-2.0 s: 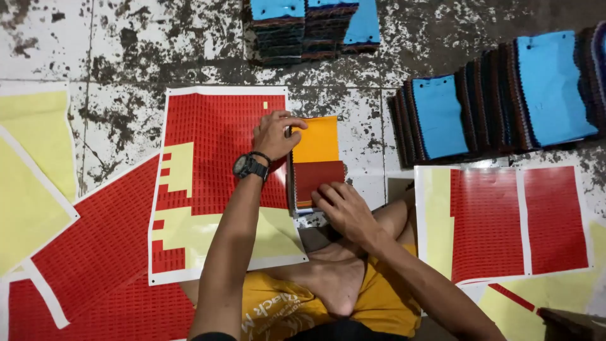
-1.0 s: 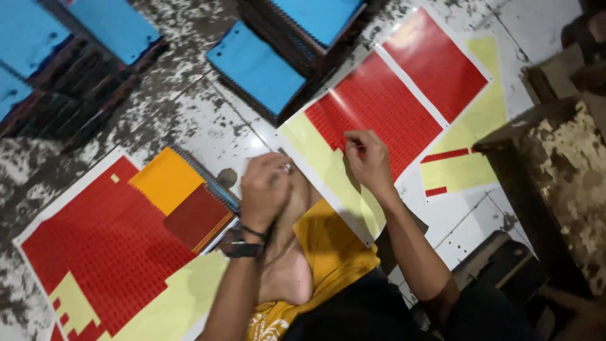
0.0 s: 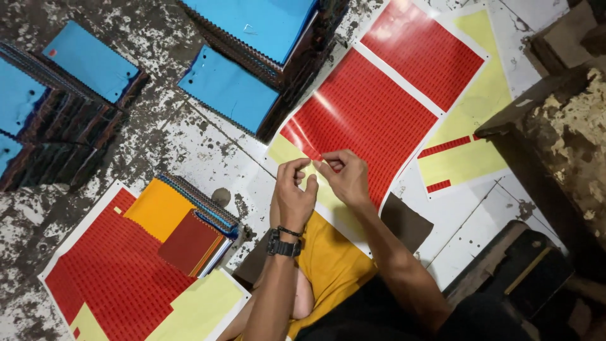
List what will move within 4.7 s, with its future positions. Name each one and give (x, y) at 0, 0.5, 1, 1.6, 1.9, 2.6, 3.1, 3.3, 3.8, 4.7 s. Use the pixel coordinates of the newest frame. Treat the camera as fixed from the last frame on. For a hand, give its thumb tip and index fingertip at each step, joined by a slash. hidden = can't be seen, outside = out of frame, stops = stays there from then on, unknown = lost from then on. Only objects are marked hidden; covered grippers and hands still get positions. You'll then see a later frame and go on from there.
small red sticker: (317, 158) (313, 163) (299, 159) (289, 153) (284, 151) (278, 152) (275, 153) (274, 149) (264, 152) (247, 159)
small red sticker: hidden hidden (313, 165) (299, 164) (289, 157) hidden hidden hidden hidden hidden
left hand: (314, 177)/(309, 162) (313, 169)/(311, 166) (310, 176)/(300, 161) (307, 173)/(288, 156) (308, 172)/(283, 153) (307, 172)/(283, 151) (309, 172)/(285, 152) (310, 170)/(279, 150) (299, 171)/(276, 147) (262, 168)/(248, 159)
right hand: (317, 166)/(323, 157) (319, 175)/(320, 157) (311, 177)/(314, 163) (311, 161)/(318, 154) (310, 173)/(312, 162) (307, 165)/(314, 160) (310, 164)/(316, 158) (310, 171)/(312, 162) (306, 163)/(312, 156) (303, 160)/(309, 152)

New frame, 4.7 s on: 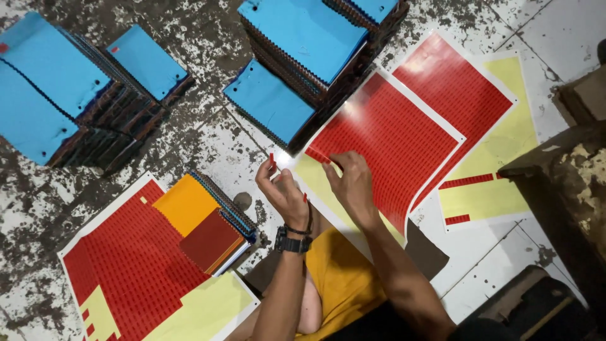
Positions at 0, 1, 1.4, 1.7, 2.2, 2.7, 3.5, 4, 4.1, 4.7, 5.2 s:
small red sticker: (272, 158) (201, 186) (142, 228) (159, 203) (167, 200) (166, 199) hidden hidden hidden hidden hidden
small red sticker: hidden (189, 173) (124, 221) hidden hidden hidden (158, 210) (169, 198) (169, 198) (168, 194) hidden
small red sticker: hidden hidden hidden hidden hidden hidden hidden hidden hidden (143, 213) (158, 212)
small red sticker: (305, 197) (203, 217) hidden hidden hidden hidden hidden hidden hidden hidden hidden
left hand: (285, 169)/(273, 159) (173, 187)/(188, 181) (121, 231)/(141, 226) (160, 221)/(157, 214) (169, 218)/(167, 211) (167, 215)/(166, 203) (165, 219)/(149, 199) (162, 217)/(168, 203) (160, 215)/(166, 203) (143, 228)/(127, 211) (145, 221)/(135, 202)
right hand: (325, 166)/(331, 159) (216, 197)/(214, 186) (153, 222)/(150, 222) (164, 200)/(166, 200) (171, 199)/(174, 199) (183, 188)/(172, 180) (169, 208)/(169, 207) (179, 199)/(183, 197) (185, 199)/(186, 194) (180, 189)/(175, 188) (171, 209)/(170, 205)

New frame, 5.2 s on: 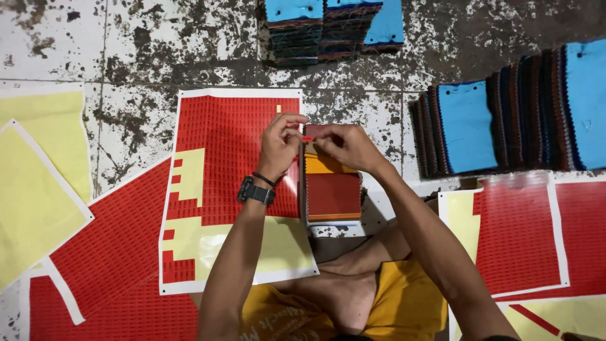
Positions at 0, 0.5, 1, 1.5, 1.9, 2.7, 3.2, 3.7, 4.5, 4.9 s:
small red sticker: hidden hidden hidden (294, 133) (309, 142) (316, 130) hidden hidden hidden hidden
small red sticker: hidden hidden hidden hidden hidden hidden (291, 152) (312, 149) (315, 132) (313, 129)
small red sticker: hidden hidden hidden hidden (300, 161) (291, 163) (285, 165) hidden hidden hidden
left hand: (291, 137)/(305, 118) (293, 140)/(306, 124) (299, 136)/(309, 133) (284, 137)/(288, 116) (298, 137)/(304, 117) (302, 142)/(313, 133) (285, 133)/(293, 118) (307, 121)/(308, 115) (294, 139)/(300, 135) (302, 139)/(312, 132)
right hand: (322, 146)/(320, 142) (325, 138)/(322, 140) (323, 138)/(322, 134) (328, 136)/(328, 133) (321, 147)/(319, 145) (325, 140)/(326, 135) (329, 137)/(327, 134) (318, 154)/(316, 151) (323, 137)/(322, 139) (320, 133)/(322, 133)

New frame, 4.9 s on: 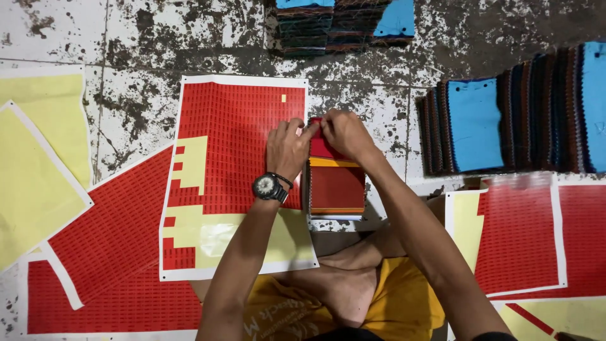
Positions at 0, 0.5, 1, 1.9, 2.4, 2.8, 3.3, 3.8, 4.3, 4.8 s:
left hand: (305, 132)/(316, 125) (295, 128)/(305, 115) (306, 104)/(312, 102) (286, 123)/(291, 116) (303, 132)/(314, 127) (304, 131)/(316, 126) (303, 125)/(315, 122) (307, 123)/(313, 130) (303, 118)/(311, 115) (304, 126)/(316, 127)
right hand: (324, 126)/(325, 127) (332, 125)/(335, 126) (320, 154)/(317, 150) (328, 137)/(324, 138) (327, 131)/(327, 133) (337, 125)/(336, 115) (334, 131)/(337, 134) (334, 145)/(322, 116) (331, 135)/(327, 124) (334, 147)/(330, 139)

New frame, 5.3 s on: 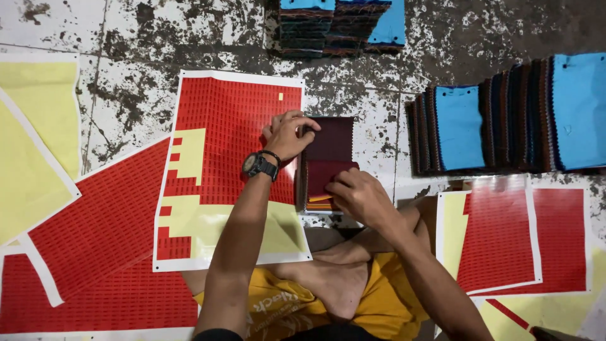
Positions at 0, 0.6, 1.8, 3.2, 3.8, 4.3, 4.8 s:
red sticker sheet with bare yellow strip: (490, 237) (490, 237) (494, 226) (498, 231) (501, 230) (506, 229) (499, 230)
small red sticker: hidden hidden (442, 199) (441, 185) (426, 180) stops
left hand: (311, 132)/(317, 127) (316, 141)/(299, 132) (452, 227)/(459, 212) (444, 212)/(436, 182) (430, 208)/(424, 177) stops
right hand: (334, 193)/(332, 190) (362, 155)/(367, 141) (440, 209)/(447, 200) (441, 214)/(442, 210) (440, 202)/(445, 204) (437, 208)/(443, 203) (439, 200)/(447, 197)

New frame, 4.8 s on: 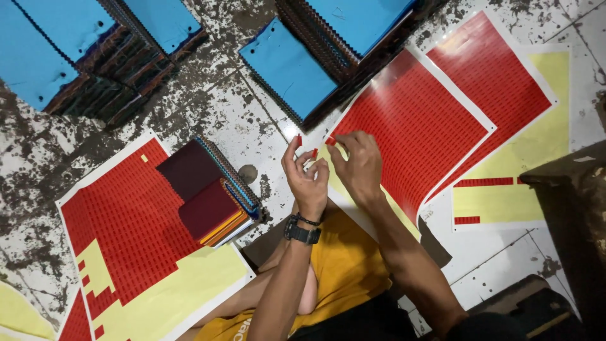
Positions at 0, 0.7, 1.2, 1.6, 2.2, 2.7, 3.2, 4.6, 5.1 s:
small red sticker: (299, 141) (291, 135) (278, 141) (254, 135) (150, 205) (172, 174) (180, 163) hidden hidden
small red sticker: (314, 153) (309, 149) (294, 149) (262, 134) (148, 189) hidden hidden (172, 174) (178, 164)
left hand: (325, 162)/(295, 137) (323, 162)/(291, 139) (303, 157)/(277, 140) (258, 148)/(252, 134) (141, 200)/(161, 192) (158, 191)/(148, 174) (176, 187)/(177, 175) (170, 187)/(161, 165) (162, 188)/(156, 166)
right hand: (330, 148)/(336, 140) (327, 148)/(338, 132) (325, 148)/(325, 148) (273, 193)/(281, 174) (164, 202)/(161, 200) (180, 175)/(180, 174) (186, 163)/(187, 161) (174, 177)/(173, 171) (186, 163)/(187, 165)

